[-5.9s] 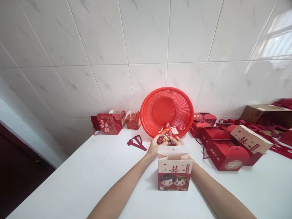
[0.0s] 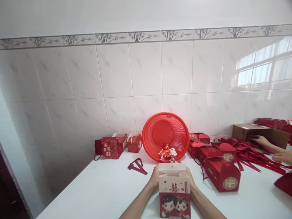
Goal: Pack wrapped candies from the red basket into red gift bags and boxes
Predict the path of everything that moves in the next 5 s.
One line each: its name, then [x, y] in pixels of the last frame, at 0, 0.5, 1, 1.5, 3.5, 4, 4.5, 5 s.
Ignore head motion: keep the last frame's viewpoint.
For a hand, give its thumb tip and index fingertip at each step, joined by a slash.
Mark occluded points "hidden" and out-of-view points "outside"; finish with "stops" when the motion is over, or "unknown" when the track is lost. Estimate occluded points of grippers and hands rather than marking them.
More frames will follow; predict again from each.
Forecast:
red snack packet with round emblem: hidden hidden hidden hidden [172, 159] [173, 153] [175, 153] [177, 151]
left hand: [175, 174]/[173, 170] [175, 173]/[175, 168] [176, 174]/[176, 170] [175, 177]/[172, 175] [168, 159]/[166, 164] [167, 155]/[166, 160] [171, 161]/[170, 164] [170, 157]/[170, 160]

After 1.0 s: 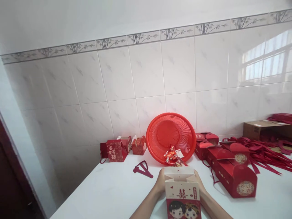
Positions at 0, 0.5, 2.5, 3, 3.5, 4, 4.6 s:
dark red snack packet with gold lettering: hidden hidden [174, 154] [172, 152] [174, 153] [176, 152] [184, 160]
red snack packet with round emblem: hidden hidden [179, 161] [180, 155] [181, 155] [184, 153] [194, 156]
left hand: [183, 178]/[183, 173] [183, 181]/[179, 179] [174, 162]/[173, 166] [173, 157]/[172, 163] [178, 164]/[176, 167] [176, 159]/[176, 163] [176, 174]/[182, 177]
right hand: [182, 171]/[183, 172] [182, 167]/[182, 169] [181, 154]/[179, 154] [179, 155]/[179, 157] [180, 155]/[181, 157] [181, 151]/[182, 152] [190, 152]/[188, 154]

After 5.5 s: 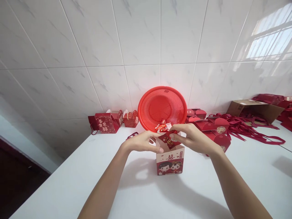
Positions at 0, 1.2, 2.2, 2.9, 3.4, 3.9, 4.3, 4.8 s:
dark red snack packet with gold lettering: [169, 140] [170, 141] [164, 127] [170, 128] [169, 132] [169, 135] [171, 134] [172, 131]
red snack packet with round emblem: [176, 134] hidden [179, 128] [182, 130] [184, 133] hidden hidden hidden
left hand: [164, 151]/[169, 147] [166, 151]/[169, 147] [161, 120]/[158, 126] [168, 125]/[170, 126] [168, 128]/[169, 130] [170, 132]/[172, 131] [170, 130]/[172, 129] [168, 129]/[170, 129]
right hand: [171, 134]/[169, 139] [172, 134]/[168, 138] [174, 122]/[175, 127] [172, 123]/[175, 126] [171, 125]/[176, 127] [170, 130]/[172, 130] [171, 128]/[174, 129] [175, 126]/[177, 125]

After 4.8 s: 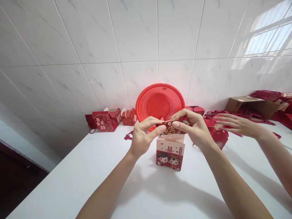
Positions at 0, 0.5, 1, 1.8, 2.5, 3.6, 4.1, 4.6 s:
dark red snack packet with gold lettering: [169, 128] [169, 130] [169, 130] [170, 129] [173, 122] [169, 119] stops
red snack packet with round emblem: hidden hidden [181, 129] [183, 129] [186, 129] [187, 124] [186, 125] [186, 122]
left hand: [165, 126]/[167, 125] [166, 127]/[168, 128] [166, 124]/[168, 125] [165, 122]/[167, 120] [169, 125]/[171, 130] [165, 122]/[165, 134] [166, 121]/[166, 131] [165, 123]/[163, 135]
right hand: [172, 123]/[174, 122] [169, 126]/[169, 124] [170, 123]/[171, 123] [170, 121]/[169, 121] [175, 116]/[176, 118] [174, 122]/[172, 112] [177, 120]/[172, 113] [176, 119]/[173, 114]

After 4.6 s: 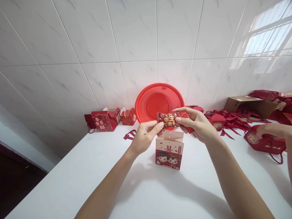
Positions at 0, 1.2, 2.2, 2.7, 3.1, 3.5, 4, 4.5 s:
dark red snack packet with gold lettering: [168, 120] [170, 130] hidden hidden hidden hidden hidden hidden
red snack packet with round emblem: [185, 122] [179, 121] [174, 125] [168, 132] [167, 131] [166, 125] [168, 126] [166, 136]
left hand: [164, 123]/[162, 134] [165, 140]/[168, 137] [166, 141]/[167, 136] [165, 140]/[166, 142] [168, 135]/[170, 135] [168, 130]/[171, 127] [165, 136]/[168, 133] [165, 141]/[170, 132]
right hand: [175, 118]/[172, 113] [174, 124]/[172, 123] [171, 126]/[171, 126] [169, 126]/[167, 129] [167, 128]/[167, 130] [166, 126]/[169, 126] [172, 124]/[166, 125] [172, 134]/[160, 134]

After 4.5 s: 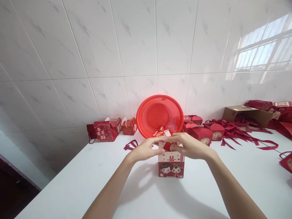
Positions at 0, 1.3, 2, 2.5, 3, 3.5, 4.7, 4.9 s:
cartoon couple gift bag: [171, 162] [170, 175] stops
small red wrapped candy: hidden hidden hidden [151, 129] [162, 144] [164, 145] [166, 146] [167, 145]
left hand: [166, 151]/[171, 142] [156, 135]/[158, 134] [159, 135]/[159, 133] [151, 128]/[153, 126] [163, 144]/[161, 140] [163, 148]/[163, 143] [157, 140]/[155, 131] [156, 139]/[154, 133]
right hand: [173, 144]/[161, 144] [165, 145]/[165, 152] [166, 146]/[164, 152] [165, 147]/[165, 151] [164, 145]/[166, 149] [164, 145]/[166, 147] [166, 141]/[169, 144] [167, 139]/[170, 143]

